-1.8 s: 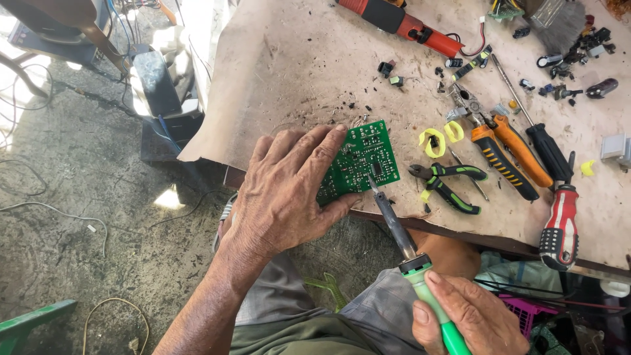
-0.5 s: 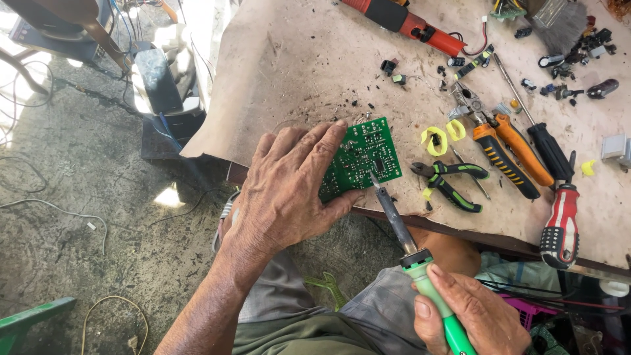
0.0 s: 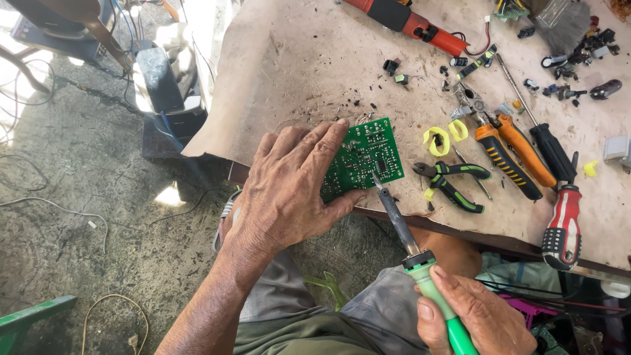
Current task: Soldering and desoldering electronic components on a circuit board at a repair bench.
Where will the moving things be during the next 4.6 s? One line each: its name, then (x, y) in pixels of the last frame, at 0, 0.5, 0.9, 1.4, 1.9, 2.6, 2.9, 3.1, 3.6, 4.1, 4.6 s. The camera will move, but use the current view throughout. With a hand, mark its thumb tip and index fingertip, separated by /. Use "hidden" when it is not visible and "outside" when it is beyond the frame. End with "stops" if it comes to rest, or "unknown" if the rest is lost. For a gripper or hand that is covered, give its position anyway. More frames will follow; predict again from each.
green-handled soldering iron: (419, 263) (420, 264) (420, 263) (422, 265) (414, 266) (420, 267) (417, 264) (414, 265) (415, 264) (432, 257) (442, 250)
right hand: (428, 291)/(437, 270) (432, 295)/(438, 270) (429, 292)/(436, 269) (432, 295)/(439, 267) (422, 294)/(434, 273) (429, 298)/(439, 270) (426, 294)/(435, 270) (427, 293)/(435, 273) (427, 293)/(434, 267) (450, 289)/(449, 258) (455, 285)/(459, 252)

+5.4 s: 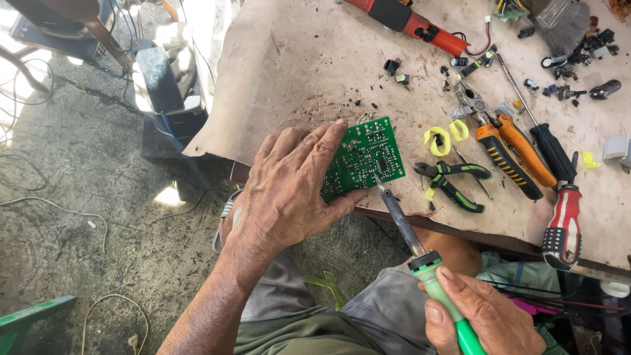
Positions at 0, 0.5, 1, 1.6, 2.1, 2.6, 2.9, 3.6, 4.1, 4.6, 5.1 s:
green-handled soldering iron: (425, 264) (472, 260) (582, 203) (566, 186) outside outside outside (591, 184) (598, 188) (580, 186) (545, 197)
green circuit board: (357, 158) (359, 159) (424, 219) (449, 258) (604, 233) (630, 238) (614, 222) (509, 205) (524, 211) (525, 211) (496, 216)
green and black cutting pliers: (446, 179) (446, 179) (446, 179) (446, 179) (446, 179) (468, 183) (493, 96) (332, 144) (336, 146) (357, 178) (418, 209)
left hand: (366, 193)/(341, 122) (364, 192)/(341, 120) (402, 239)/(416, 190) (430, 240)/(454, 254) (445, 223)/(453, 190) (466, 215)/(481, 197) (518, 151)/(504, 132) (343, 142)/(302, 136) (341, 151)/(324, 153) (380, 203)/(357, 190) (423, 232)/(397, 232)
right hand: (435, 297)/(444, 271) (453, 318)/(483, 283) (500, 241)/(562, 235) (528, 243)/(573, 210) outside outside outside (548, 214)/(572, 211) (555, 218)/(582, 211) (548, 217)/(575, 213) (529, 222)/(541, 223)

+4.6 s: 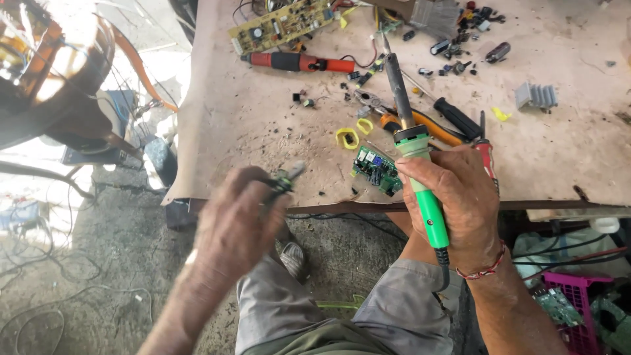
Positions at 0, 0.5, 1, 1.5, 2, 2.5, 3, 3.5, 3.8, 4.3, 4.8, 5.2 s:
green-handled soldering iron: (411, 139) (389, 155) (383, 159) (380, 165) (376, 183) (346, 204) (344, 200) (384, 174) (377, 180) (360, 227) (366, 248) (305, 247)
green circuit board: (381, 170) (360, 180) (356, 180) (354, 181) (351, 181) (342, 188) (317, 197) (342, 182) (338, 184) (315, 216) (318, 218) (311, 215)
green and black cutting pliers: (278, 185) (321, 195) (318, 194) (321, 196) (324, 198) (313, 210) (294, 223) (309, 209) (310, 209) (282, 258) (281, 264) (281, 265)
left hand: (292, 198)/(279, 194) (328, 211)/(305, 215) (326, 212)/(304, 217) (329, 215)/(305, 221) (335, 213)/(315, 219) (325, 221)/(299, 198) (306, 233)/(285, 216) (321, 214)/(295, 193) (322, 215)/(296, 199) (296, 252)/(274, 237) (296, 259)/(275, 247) (293, 262)/(273, 247)
right hand: (412, 170)/(405, 159) (398, 178)/(382, 174) (394, 185)/(375, 180) (385, 189)/(372, 186) (377, 206)/(367, 203) (351, 232)/(334, 228) (341, 224)/(339, 224) (370, 202)/(381, 199) (364, 207)/(372, 205) (353, 271)/(359, 251) (365, 287)/(367, 267) (306, 278)/(299, 272)

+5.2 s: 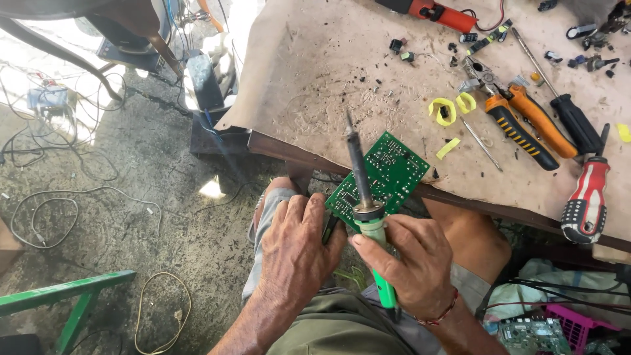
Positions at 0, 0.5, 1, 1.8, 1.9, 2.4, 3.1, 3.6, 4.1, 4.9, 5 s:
green-handled soldering iron: (370, 216) (510, 184) (584, 171) (578, 162) (577, 164) (577, 165) (619, 182) (496, 237) (485, 263) (453, 273) (481, 283)
green circuit board: (380, 182) (433, 175) (484, 161) (490, 161) (490, 162) (495, 163) (506, 167) (369, 223) (343, 211) (345, 215) (352, 221)
green and black cutting pliers: (330, 226) (366, 219) (442, 180) (477, 160) (479, 161) (487, 158) (451, 161) hidden hidden hidden hidden
left hand: (341, 226)/(322, 204) (376, 235)/(356, 207) (430, 197)/(432, 164) (458, 160)/(476, 136) (460, 160)/(478, 137) (461, 151)/(485, 132) (456, 180)/(443, 144) (364, 229)/(370, 251) (349, 238)/(369, 242) (349, 242)/(364, 252) (356, 246)/(358, 258)
right hand: (360, 249)/(359, 242) (474, 209)/(504, 215) (538, 197)/(572, 196) (541, 190)/(570, 184) (541, 191)/(569, 184) (538, 193)/(566, 186) (564, 226)/(599, 211) (494, 275)/(492, 253) (486, 284)/(457, 266) (473, 301)/(471, 275) (507, 301)/(486, 278)

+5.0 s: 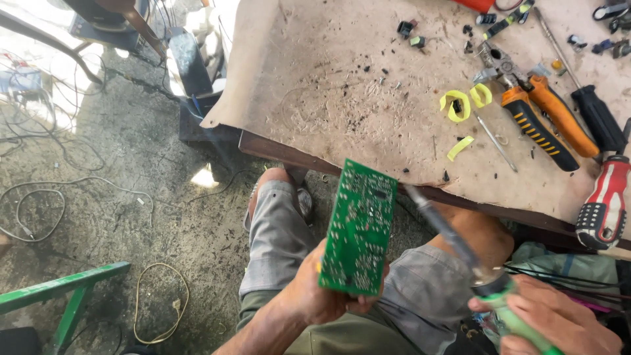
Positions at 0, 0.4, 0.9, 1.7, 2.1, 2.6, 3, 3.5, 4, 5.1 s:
green-handled soldering iron: (493, 288) (521, 272) (480, 292) (457, 290) (458, 285) (454, 280) (466, 274) (485, 242) (491, 233) (487, 239)
green circuit board: (359, 228) (417, 196) (389, 231) (364, 204) (364, 212) (363, 213) (363, 214) (358, 214) stops
green and black cutting pliers: hidden (367, 195) (367, 213) hidden hidden hidden hidden hidden hidden hidden
left hand: (364, 255)/(366, 269) (374, 216)/(351, 196) (372, 233)/(372, 207) (374, 230)/(389, 245) (372, 235)/(393, 244) (372, 239)/(390, 250) (371, 241)/(386, 255) (365, 240)/(370, 254) stops
right hand: (520, 308)/(498, 283) (536, 286)/(492, 281) (473, 321)/(453, 302) (464, 321)/(477, 303) (465, 306)/(470, 289) (467, 306)/(469, 282) (487, 300)/(482, 275) (523, 259)/(506, 231) (529, 246)/(511, 220) (523, 254)/(506, 227)

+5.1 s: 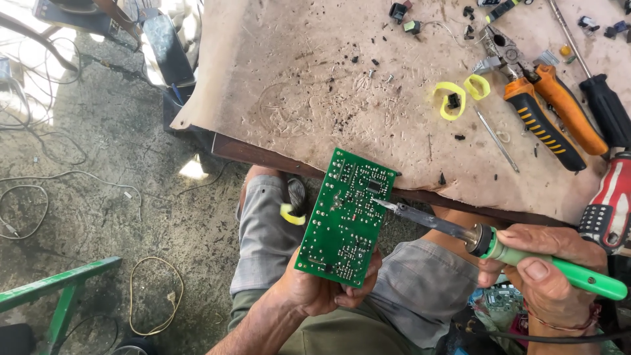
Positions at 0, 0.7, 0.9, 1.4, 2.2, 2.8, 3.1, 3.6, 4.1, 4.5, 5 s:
green-handled soldering iron: (484, 242) (477, 250) (468, 268) (453, 286) (482, 250) (478, 250) (480, 248) (476, 251) (475, 253) (477, 247) (471, 258)
left hand: (352, 245)/(359, 260) (348, 246)/(361, 258) (348, 245)/(360, 257) (347, 244)/(363, 256) (345, 244)/(360, 255) (345, 243)/(361, 253) (343, 244)/(360, 253) (343, 241)/(361, 251) (342, 243)/(356, 252) (340, 243)/(359, 253) (337, 234)/(355, 250)
right hand: (522, 259)/(504, 229) (508, 280)/(493, 249) (489, 306)/(484, 270) (461, 315)/(460, 291) (521, 279)/(504, 240) (518, 278)/(504, 246) (519, 272)/(504, 236) (509, 277)/(491, 246) (504, 282)/(487, 250) (510, 271)/(490, 242) (493, 281)/(478, 260)

